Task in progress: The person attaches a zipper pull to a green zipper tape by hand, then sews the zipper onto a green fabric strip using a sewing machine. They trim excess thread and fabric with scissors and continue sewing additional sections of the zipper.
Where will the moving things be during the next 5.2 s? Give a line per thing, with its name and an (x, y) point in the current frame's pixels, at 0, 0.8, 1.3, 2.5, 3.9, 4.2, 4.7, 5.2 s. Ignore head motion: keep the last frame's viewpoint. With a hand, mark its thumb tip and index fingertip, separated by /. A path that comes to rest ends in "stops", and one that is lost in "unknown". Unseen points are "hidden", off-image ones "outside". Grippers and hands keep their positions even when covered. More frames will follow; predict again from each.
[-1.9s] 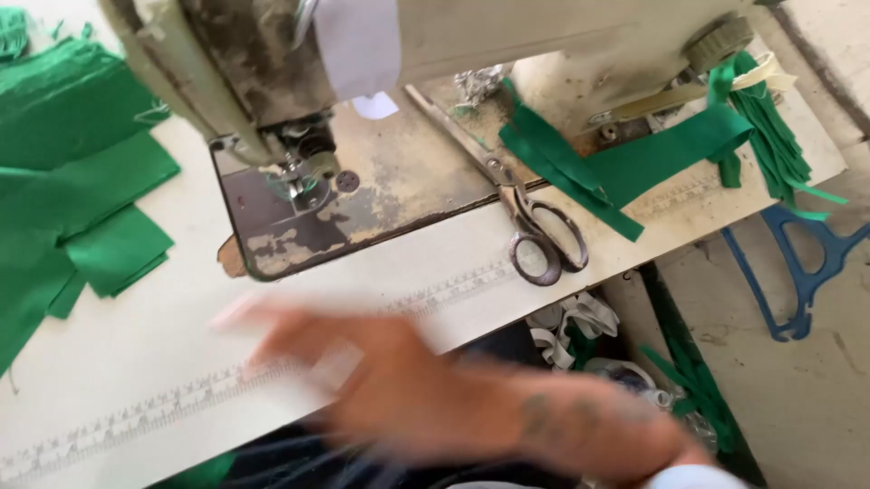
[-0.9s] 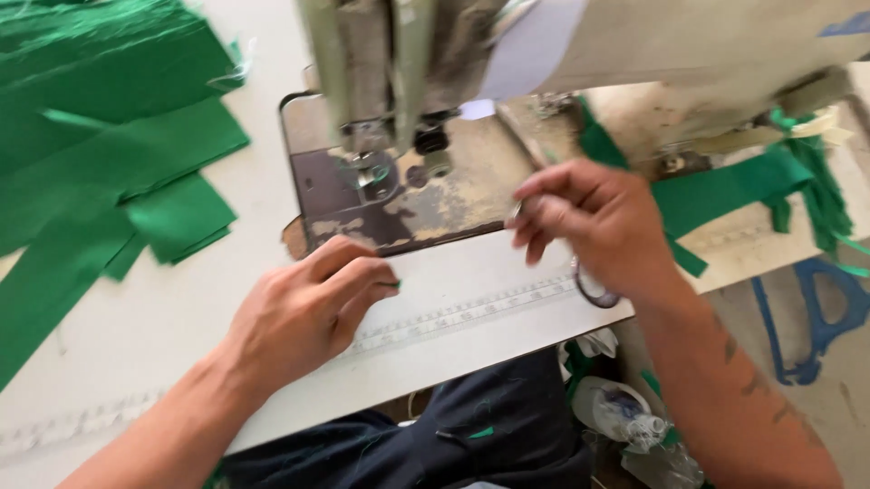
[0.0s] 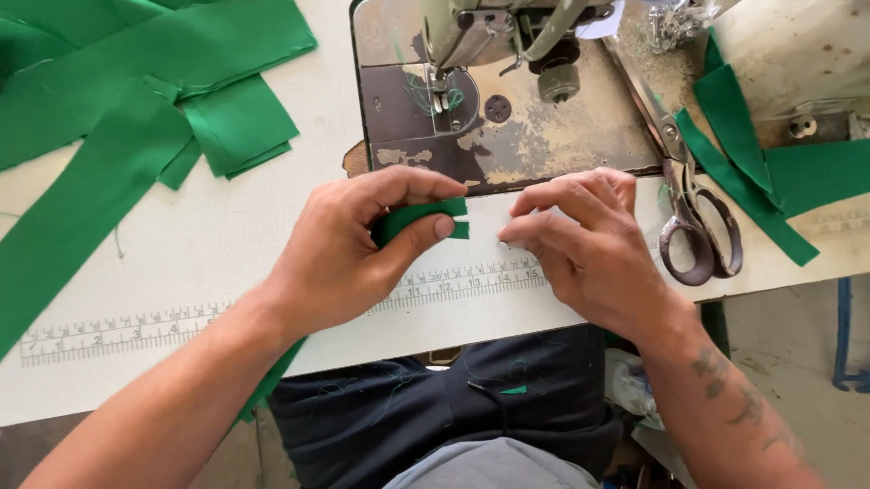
green zipper tape: (408, 223) (424, 254) (422, 246) (440, 254) (409, 314) (408, 317) (411, 330) (498, 353)
metal zipper pull: (504, 242) (485, 258) (482, 242) (525, 234) (475, 288) (471, 295) (468, 305) (500, 296)
left hand: (453, 222)/(457, 199) (476, 256)/(467, 246) (474, 243)/(463, 239) (483, 293)/(453, 243) (444, 302)/(440, 305) (440, 305)/(439, 310) (452, 322)/(446, 314) (506, 300)/(490, 283)
right hand: (520, 231)/(503, 239) (490, 258)/(503, 249) (490, 250)/(492, 234) (529, 236)/(547, 231) (481, 289)/(507, 215) (477, 299)/(499, 207) (474, 309)/(507, 192) (525, 311)/(535, 260)

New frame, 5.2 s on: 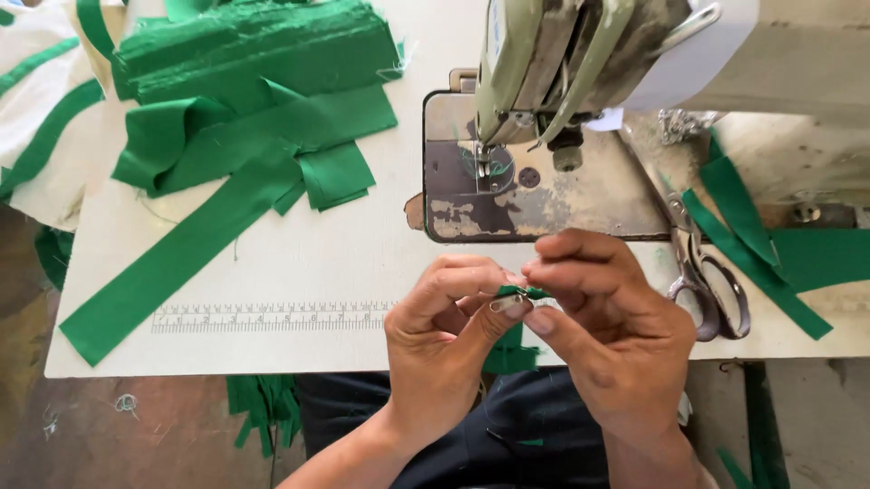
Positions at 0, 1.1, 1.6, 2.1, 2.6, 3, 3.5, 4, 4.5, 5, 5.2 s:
green zipper tape: (508, 346) (494, 356) (487, 359) (482, 356) (484, 354) (486, 353) (485, 344) (467, 344) stops
metal zipper pull: (513, 300) (487, 324) (485, 327) (479, 322) (480, 322) (478, 322) (468, 317) (459, 322) (462, 329) (460, 324) (460, 321)
left hand: (517, 306)/(507, 291) (490, 329)/(490, 320) (486, 327)/(484, 325) (479, 321)/(477, 320) (482, 323)/(476, 323) (480, 324)/(477, 321) (470, 321)/(469, 314) (462, 324)/(459, 321) (465, 329)/(459, 328) (461, 325)/(458, 322) (460, 322)/(458, 321)
right hand: (532, 318)/(541, 281) (518, 323)/(520, 326) (513, 332)/(511, 335) (501, 322)/(502, 323) (504, 322)/(508, 324) (500, 320)/(509, 329) (498, 310)/(501, 305) (485, 324)/(487, 332) (483, 333)/(486, 335) (478, 324)/(481, 325) (481, 320)/(480, 321)

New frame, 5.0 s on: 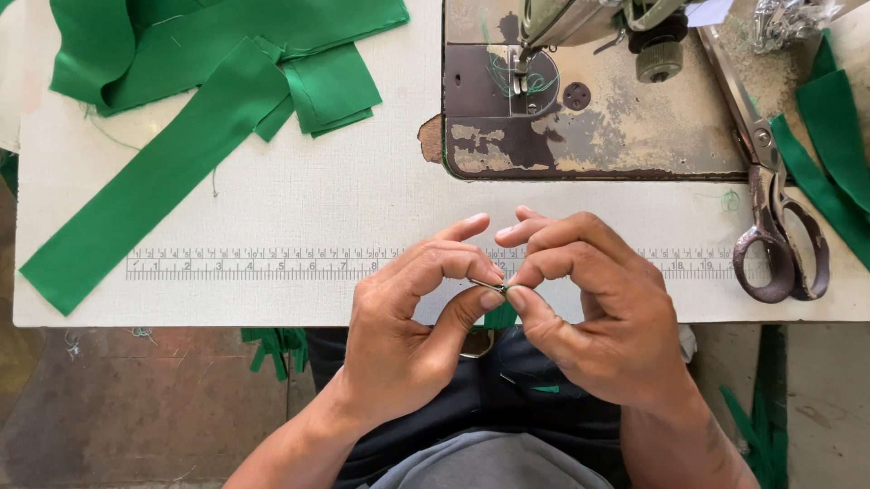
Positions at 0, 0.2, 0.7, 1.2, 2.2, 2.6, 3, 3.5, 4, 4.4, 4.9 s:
green zipper tape: (500, 314) (502, 312) (508, 310) (499, 303) (512, 299) (501, 304) (502, 303) (508, 300) (493, 308) (499, 307) (490, 311)
metal zipper pull: (492, 287) (492, 283) (497, 278) (489, 266) (489, 263) (486, 272) (485, 269) (489, 271) (490, 285) (491, 286) (488, 299)
left hand: (492, 287)/(490, 285) (492, 284)/(490, 283) (496, 278)/(498, 279) (493, 271)/(492, 267) (499, 270)/(494, 269) (491, 278)/(487, 274) (491, 275)/(487, 274) (484, 271)/(482, 268) (481, 284)/(482, 286) (486, 283)/(486, 285) (474, 286)/(481, 286)
right hand: (515, 288)/(518, 288) (519, 284)/(517, 283) (530, 280)/(524, 276) (517, 272)/(518, 271) (518, 268)/(518, 266) (508, 272)/(513, 272) (506, 274)/(505, 271) (509, 272)/(506, 263) (504, 284)/(507, 278) stops

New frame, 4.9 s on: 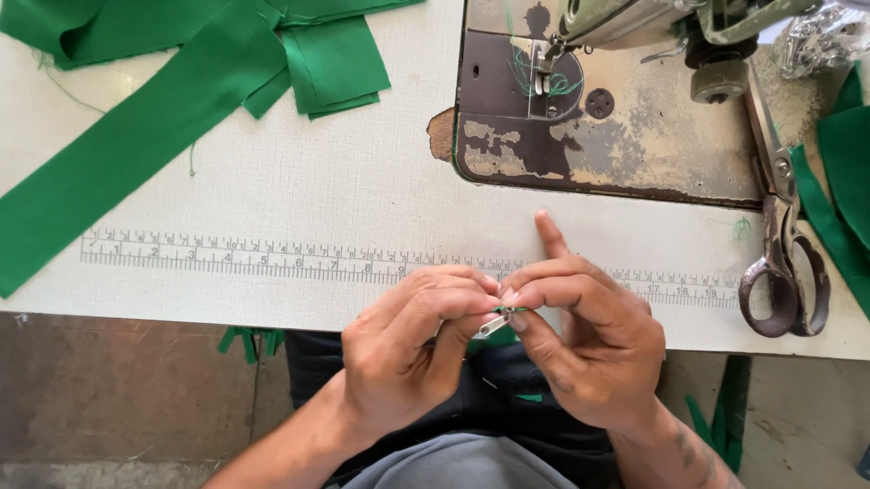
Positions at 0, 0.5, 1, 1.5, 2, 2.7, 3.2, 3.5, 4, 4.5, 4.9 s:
left hand: (484, 307)/(492, 307) (485, 304)/(496, 298) (484, 309)/(499, 306) (502, 318)/(476, 260) (485, 320)/(443, 281) (484, 319)/(443, 282) (484, 321)/(453, 288) (482, 319)/(460, 257) (478, 316)/(453, 287) (483, 319)/(447, 291) (483, 322)/(447, 295)

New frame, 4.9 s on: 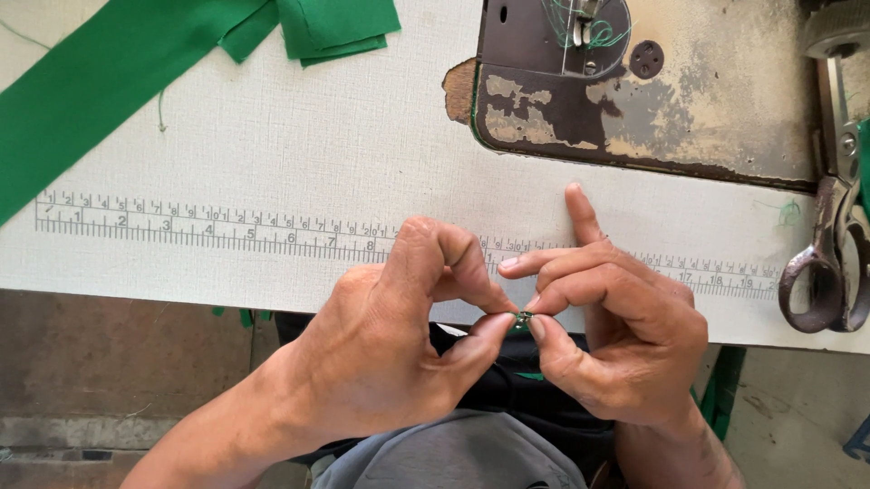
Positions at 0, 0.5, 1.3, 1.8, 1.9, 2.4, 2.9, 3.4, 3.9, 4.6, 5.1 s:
left hand: (506, 317)/(467, 286) (497, 309)/(467, 279) (496, 325)/(469, 274) (495, 324)/(474, 275) (495, 324)/(475, 277) (495, 322)/(449, 282) (513, 322)/(516, 284) (515, 326)/(524, 312) (499, 335)/(524, 321) (508, 323)/(510, 309) (496, 304)/(499, 316)
right hand: (534, 305)/(543, 313) (522, 303)/(531, 300) (533, 310)/(536, 313) (530, 312)/(532, 318) (529, 312)/(533, 317) (525, 310)/(529, 317) (531, 312)/(533, 298) (529, 315)/(534, 314) (534, 317)/(535, 316) (536, 315)/(535, 306) (527, 318)/(524, 314)

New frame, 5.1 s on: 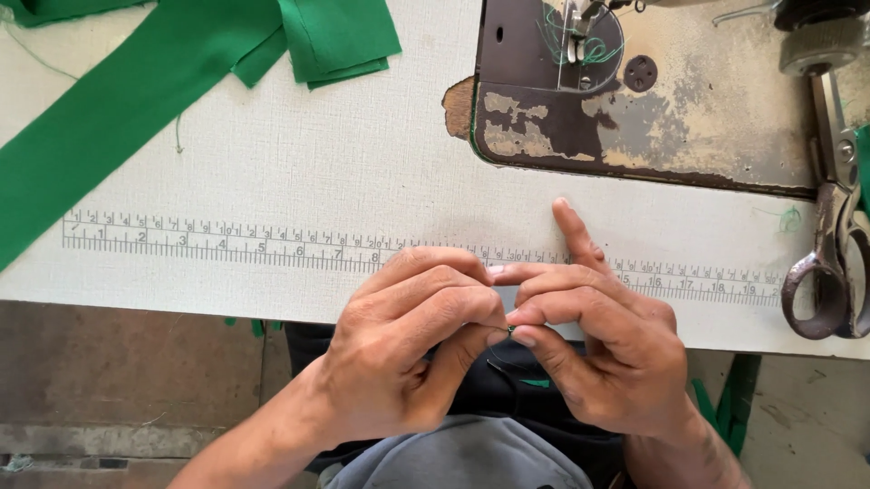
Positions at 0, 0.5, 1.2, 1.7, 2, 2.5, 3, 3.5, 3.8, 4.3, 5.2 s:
green zipper tape: (508, 331) (515, 335) (509, 336) (480, 334) (503, 330) (492, 331) (495, 338) (497, 344) (499, 349) (499, 349) (511, 359)
left hand: (491, 315)/(495, 326) (488, 323)/(482, 323) (474, 319)/(477, 330) (501, 343)/(510, 309) (489, 320)/(496, 316) (472, 325)/(486, 318) (465, 319)/(491, 329) (466, 324)/(491, 327) (466, 333)/(487, 332) (479, 336)/(488, 329) (486, 343)/(500, 345)
right hand: (523, 328)/(521, 324) (506, 343)/(519, 323) (517, 339)/(513, 326) (520, 331)/(522, 324) (510, 331)/(514, 329) (504, 326)/(502, 312) (508, 326)/(507, 326) (508, 329)/(509, 328) (512, 340)/(513, 336) (503, 341)/(511, 330) (510, 344)/(514, 341)

